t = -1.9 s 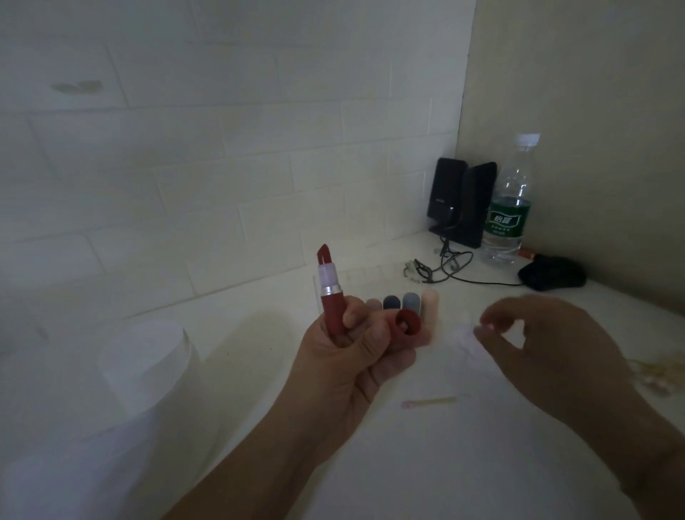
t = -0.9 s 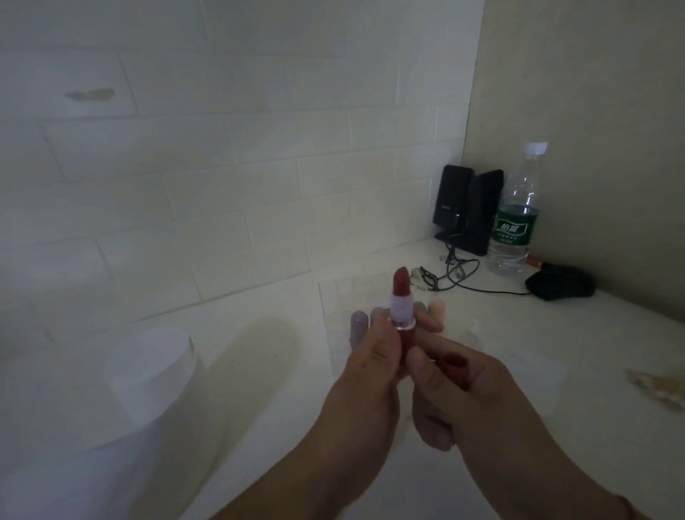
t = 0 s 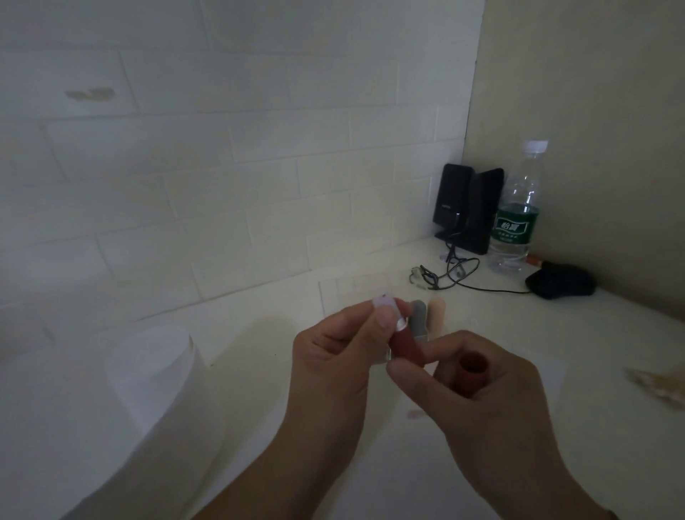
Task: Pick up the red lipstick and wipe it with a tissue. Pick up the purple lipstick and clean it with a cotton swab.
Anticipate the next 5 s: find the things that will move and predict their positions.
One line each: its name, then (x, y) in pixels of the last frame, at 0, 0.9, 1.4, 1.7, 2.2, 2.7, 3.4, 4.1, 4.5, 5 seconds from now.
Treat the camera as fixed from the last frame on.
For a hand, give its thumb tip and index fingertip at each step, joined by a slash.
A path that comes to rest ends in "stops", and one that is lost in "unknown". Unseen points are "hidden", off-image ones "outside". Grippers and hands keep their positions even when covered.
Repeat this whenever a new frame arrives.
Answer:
red lipstick: (400, 336) (409, 333) (408, 341) (406, 347) (406, 349) (427, 338) (337, 342) (341, 353) (343, 358) (343, 358)
red lipstick cap: (471, 372) (497, 317) (477, 323) (458, 332) (454, 335) (462, 324) (331, 312) (337, 325) (341, 332) (341, 332)
white tissue: (546, 375) (546, 375) (546, 375) (546, 375) (546, 375) (546, 375) (546, 375) (546, 375) (526, 386) (573, 345)
left hand: (398, 308)/(414, 309) (419, 326)/(429, 316) (441, 373)/(422, 325) (452, 372)/(427, 332) (443, 369)/(429, 323) (416, 331)/(394, 280) (308, 308)/(322, 301) (339, 299)/(346, 280) (480, 396)/(486, 367) (471, 327)/(505, 324)
right hand: (397, 380)/(404, 360) (472, 334)/(471, 305) (485, 315)/(474, 316) (456, 330)/(450, 325) (451, 339)/(442, 329) (446, 340)/(435, 324) (314, 325)/(320, 298) (495, 349)/(493, 325) (492, 365)/(497, 367) (491, 345)/(479, 299)

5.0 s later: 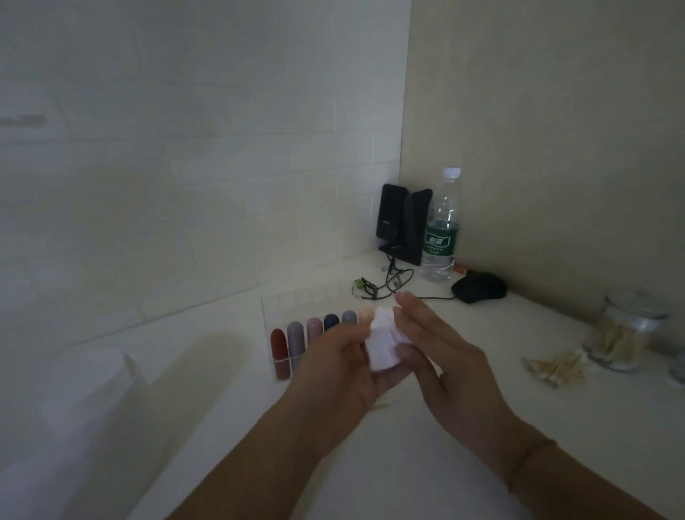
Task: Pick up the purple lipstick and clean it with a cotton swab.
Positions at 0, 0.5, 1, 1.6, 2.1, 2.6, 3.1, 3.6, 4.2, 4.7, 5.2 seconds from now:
white tissue: (385, 340) (373, 342) (441, 337) outside outside hidden hidden hidden hidden hidden hidden
purple lipstick: (298, 361) (298, 361) (298, 361) (298, 361) (298, 361) (298, 361) (298, 361) (298, 360) (298, 358) (327, 345) (333, 351)
purple lipstick cap: (295, 336) (295, 336) (295, 336) (295, 336) (295, 336) (295, 336) (295, 336) (296, 333) (297, 330) (350, 309) (355, 328)
left hand: (383, 331)/(403, 328) (384, 344)/(382, 339) (422, 341)/(424, 332) (610, 377)/(619, 374) outside outside (596, 439)/(596, 411) (304, 321)/(312, 319) (251, 313)/(257, 282) (353, 340)/(346, 342) (350, 340)/(346, 362)
right hand: (402, 346)/(393, 307) (397, 358)/(396, 318) (430, 326)/(424, 314) (621, 340)/(612, 345) outside outside outside (406, 344)/(394, 338) (290, 325)/(284, 314) (347, 303)/(343, 293) (354, 306)/(352, 322)

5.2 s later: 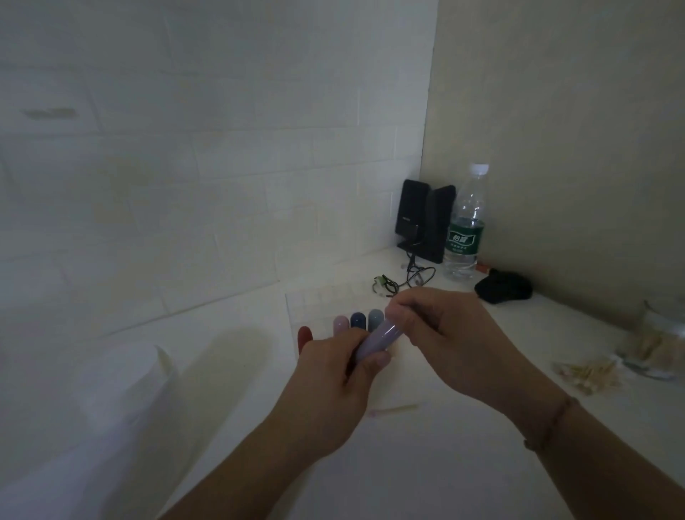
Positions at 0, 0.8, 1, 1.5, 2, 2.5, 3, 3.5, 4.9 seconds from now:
purple lipstick: (364, 352) (310, 274) (169, 231) (155, 305) (185, 300) (189, 298) (187, 290) (376, 316) (347, 311)
purple lipstick cap: (389, 329) (333, 236) (192, 189) (184, 282) (205, 283) (209, 283) (214, 269) (409, 300) (447, 350)
white tissue sheet: hidden hidden hidden (247, 441) (284, 447) (325, 472) (365, 451) stops
white toilet paper roll: (123, 391) (123, 391) (119, 404) (108, 438) (168, 421) (178, 409) (178, 411) (113, 397) (113, 397)
left hand: (384, 341)/(381, 364) (329, 267)/(333, 290) (199, 227)/(208, 259) (177, 301)/(165, 323) (189, 298)/(181, 313) (194, 295)/(183, 308) (198, 286)/(186, 305) (381, 328)/(379, 326) (362, 316)/(374, 312)
right hand: (389, 307)/(386, 324) (338, 377)/(325, 379) (174, 516)/(131, 452) (173, 406)/(259, 422) (300, 429)/(292, 427) (336, 445)/(330, 430) (391, 374)/(388, 362) (383, 288)/(377, 306) (435, 352)/(435, 343)

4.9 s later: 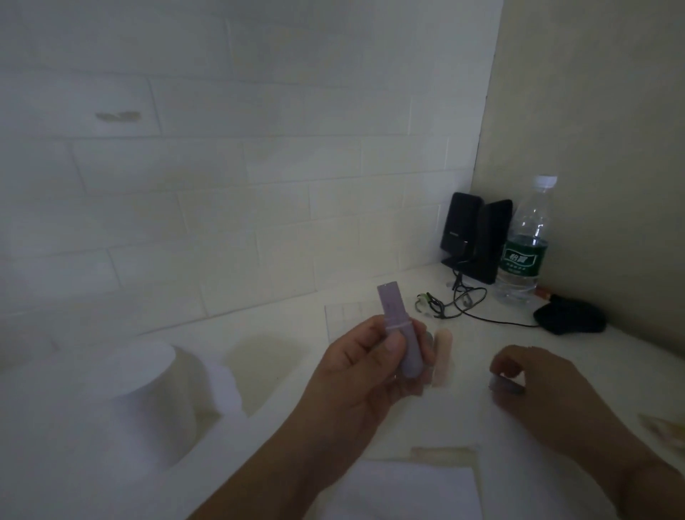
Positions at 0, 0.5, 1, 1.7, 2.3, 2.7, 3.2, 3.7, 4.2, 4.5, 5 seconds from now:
purple lipstick: (401, 332) (404, 330) (408, 333) (398, 340) (420, 329) (410, 342) (404, 347) (400, 342) (408, 342) (398, 354) (395, 349)
purple lipstick cap: (506, 385) hidden hidden hidden (496, 395) stops
left hand: (421, 340)/(431, 335) (424, 346)/(426, 329) (417, 341)/(414, 323) (405, 331)/(418, 339) (387, 322)/(399, 315) (396, 325)/(398, 329) (401, 326)/(394, 333) (414, 336)/(421, 320) (403, 328)/(409, 294) (403, 330)/(404, 305) (387, 326)/(400, 316)
right hand: (490, 386)/(491, 375) (386, 383)/(416, 353) (408, 383)/(425, 349) (408, 385)/(401, 358) (435, 362)/(448, 336) (425, 374)/(436, 349) (396, 381)/(410, 357) (426, 385)/(393, 363) (461, 395)/(396, 372) (451, 409)/(394, 390) (442, 404)/(388, 377)

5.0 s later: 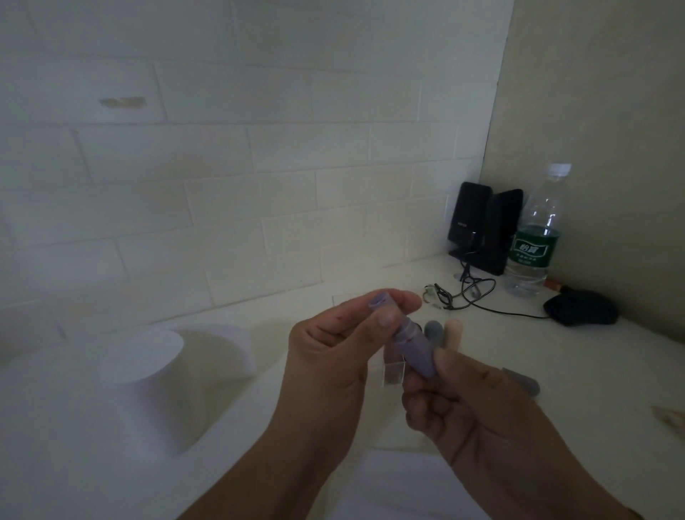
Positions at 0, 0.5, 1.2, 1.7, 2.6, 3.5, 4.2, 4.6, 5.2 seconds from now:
purple lipstick: (409, 338) (409, 334) (413, 343) (419, 347) (421, 351) (389, 301) (392, 294) (433, 321) hidden
white tissue sheet: (407, 487) (407, 487) (407, 487) (407, 487) (407, 487) (407, 487) (473, 394) (484, 344) hidden
left hand: (401, 313)/(413, 304) (394, 303)/(409, 303) (408, 325)/(432, 331) (421, 327)/(436, 328) (409, 316)/(433, 316) (406, 315)/(419, 309) (389, 306)/(427, 311) (452, 337)/(464, 345) unknown
right hand: (461, 392)/(400, 366) (414, 375)/(416, 344) (425, 355)/(402, 335) (454, 357)/(396, 338) (433, 335)/(397, 384) (484, 311)/(442, 359) (486, 374)/(509, 378) (494, 339)/(470, 331) unknown

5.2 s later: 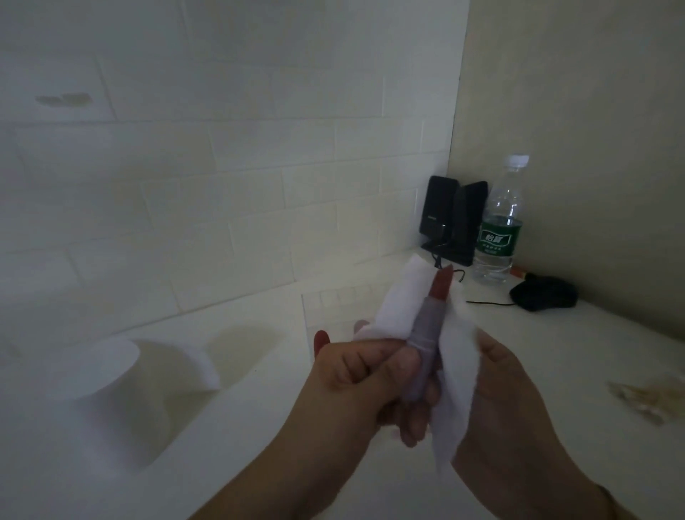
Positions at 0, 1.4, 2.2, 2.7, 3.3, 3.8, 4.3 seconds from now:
purple lipstick: hidden hidden hidden (316, 299) (337, 307) (404, 318) (425, 328)
white tissue sheet: hidden hidden hidden (404, 316) (451, 311) (417, 355) (419, 365)

